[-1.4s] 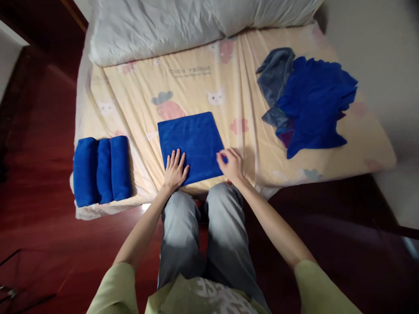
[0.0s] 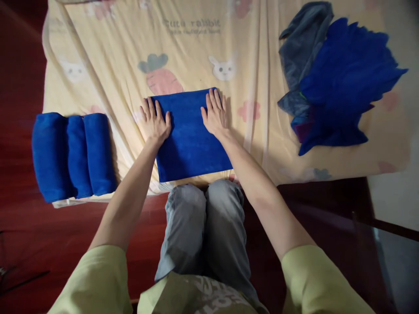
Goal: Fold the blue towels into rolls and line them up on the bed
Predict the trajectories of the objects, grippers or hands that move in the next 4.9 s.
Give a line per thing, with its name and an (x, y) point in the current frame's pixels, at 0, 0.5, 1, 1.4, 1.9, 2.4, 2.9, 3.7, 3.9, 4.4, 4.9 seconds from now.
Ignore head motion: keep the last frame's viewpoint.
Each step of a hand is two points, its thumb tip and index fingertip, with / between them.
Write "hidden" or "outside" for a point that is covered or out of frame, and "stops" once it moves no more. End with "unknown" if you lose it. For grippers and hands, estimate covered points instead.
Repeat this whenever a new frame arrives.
left hand: (172, 113)/(160, 98) (181, 181)/(187, 166) (169, 186)/(173, 173) (158, 183)/(168, 175) (159, 185)/(167, 180) (160, 186)/(167, 181) (160, 185)/(166, 180) (154, 171)/(156, 167) (152, 166)/(155, 162) (153, 161)/(154, 159) (154, 160)/(155, 158)
right hand: (201, 108)/(205, 92) (215, 165)/(208, 149) (232, 170)/(222, 164) (229, 173)/(218, 170) (232, 175)/(219, 171) (230, 178)/(219, 174) (230, 176)/(219, 174) (229, 161)/(226, 159) (230, 155)/(227, 153) (231, 151)/(229, 149) (230, 148)/(228, 149)

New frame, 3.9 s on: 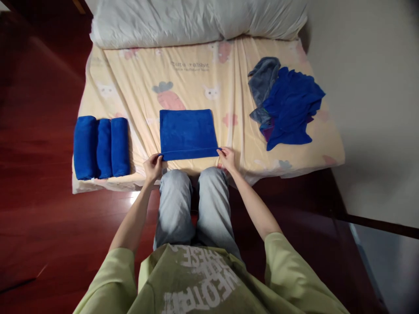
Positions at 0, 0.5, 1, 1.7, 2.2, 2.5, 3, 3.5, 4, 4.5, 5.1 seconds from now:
left hand: (161, 155)/(161, 154) (161, 152)/(161, 152) (162, 151)/(162, 152) (162, 151)/(161, 152) (162, 151)/(163, 153) (162, 151)/(163, 153) (162, 151)/(163, 152) (168, 163)/(169, 152) (167, 160)/(168, 151) (162, 161)/(165, 153) (165, 163)/(166, 158)
right hand: (218, 148)/(216, 149) (218, 146)/(218, 147) (218, 143)/(217, 147) (216, 143)/(217, 147) (217, 145)/(217, 147) (217, 144)/(217, 147) (218, 146)/(214, 148) (218, 154)/(212, 147) (215, 156)/(211, 148) (219, 154)/(210, 151) (220, 160)/(211, 155)

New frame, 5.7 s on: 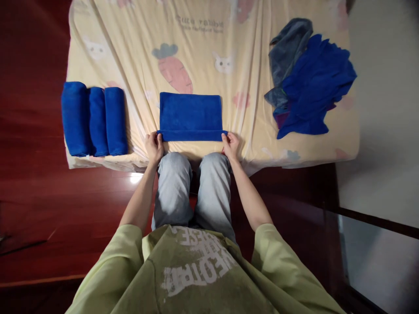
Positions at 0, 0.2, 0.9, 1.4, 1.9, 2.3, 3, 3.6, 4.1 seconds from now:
blue towel: (191, 118) (191, 119) (191, 120) (191, 120) (191, 120) (191, 119) (191, 119) (191, 130) (192, 126)
left hand: (159, 133)/(160, 134) (158, 132)/(161, 135) (158, 133)/(160, 135) (159, 131)/(160, 135) (160, 131)/(160, 135) (160, 132)/(159, 134) (167, 145)/(171, 132) (162, 149)/(168, 142) (161, 137)/(161, 136)
right hand: (223, 134)/(221, 136) (223, 133)/(222, 136) (221, 132)/(220, 135) (221, 131)/(220, 134) (221, 131)/(220, 133) (220, 131)/(221, 133) (220, 143)/(214, 133) (224, 148)/(214, 142) (221, 137)/(221, 138)

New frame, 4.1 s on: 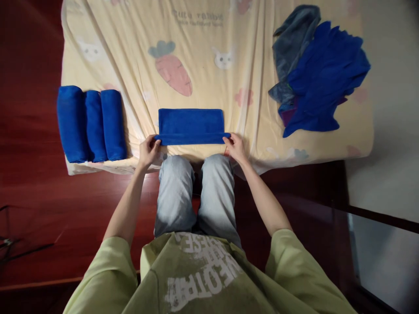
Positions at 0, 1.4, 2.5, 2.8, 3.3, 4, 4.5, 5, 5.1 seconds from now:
left hand: (161, 140)/(160, 138) (161, 138)/(160, 140) (167, 148)/(169, 138) (165, 146)/(169, 136) (165, 145)/(166, 139) (159, 133)/(159, 134) (159, 129)/(159, 134) (160, 130)/(155, 130) (160, 129)/(156, 130)
right hand: (223, 138)/(223, 139) (221, 134)/(224, 140) (222, 147)/(216, 138) (223, 143)/(214, 135) (223, 145)/(217, 140) (224, 132)/(225, 139) (222, 128)/(224, 138) (219, 128)/(223, 133) (220, 128)/(224, 130)

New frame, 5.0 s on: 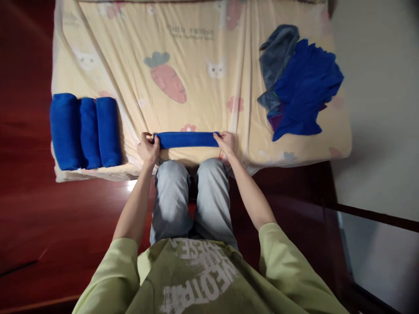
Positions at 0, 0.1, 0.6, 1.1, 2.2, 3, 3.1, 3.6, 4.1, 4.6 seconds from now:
blue towel: (187, 140) (185, 140) (187, 139) (188, 135) (209, 229) (148, 204) (129, 194) (79, 138) (81, 141) (77, 134)
left hand: (156, 136)/(151, 136) (156, 135)/(151, 136) (161, 147)/(165, 138) (158, 143)/(165, 134) (197, 267)/(205, 256) (150, 249)/(155, 240) (134, 239)/(137, 229) (91, 180)/(96, 168) (91, 174)/(97, 163) (148, 206)/(141, 191)
right hand: (213, 133)/(217, 138) (214, 133)/(218, 135) (214, 143)/(207, 135) (217, 140)/(210, 132) (228, 193)/(221, 181) (160, 159)/(175, 138) (140, 146)/(153, 127) (74, 99)/(79, 89) (75, 119)/(76, 102) (82, 167)/(75, 152)

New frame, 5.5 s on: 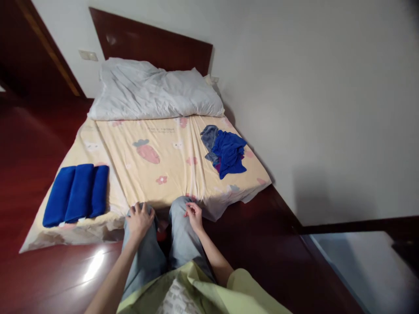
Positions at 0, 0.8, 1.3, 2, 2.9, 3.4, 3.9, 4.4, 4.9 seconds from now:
blue towel: (229, 149) (229, 149) (227, 148) (173, 208) (167, 234) (166, 238) (187, 222) (197, 200) (177, 189)
left hand: (152, 211)/(146, 206) (152, 207)/(148, 207) (153, 208)/(150, 209) (158, 248)/(168, 235) (158, 256)/(156, 258) (112, 268)/(119, 271) (146, 264)/(147, 255) (125, 234)/(124, 242) (80, 212)/(86, 209)
right hand: (186, 207)/(186, 207) (222, 167)/(222, 163) (226, 150)/(224, 149) (160, 262)/(154, 252) (171, 250)/(171, 239) (204, 212)/(198, 218) (236, 186)/(232, 181) (253, 157)/(251, 156) (242, 159)/(243, 160)

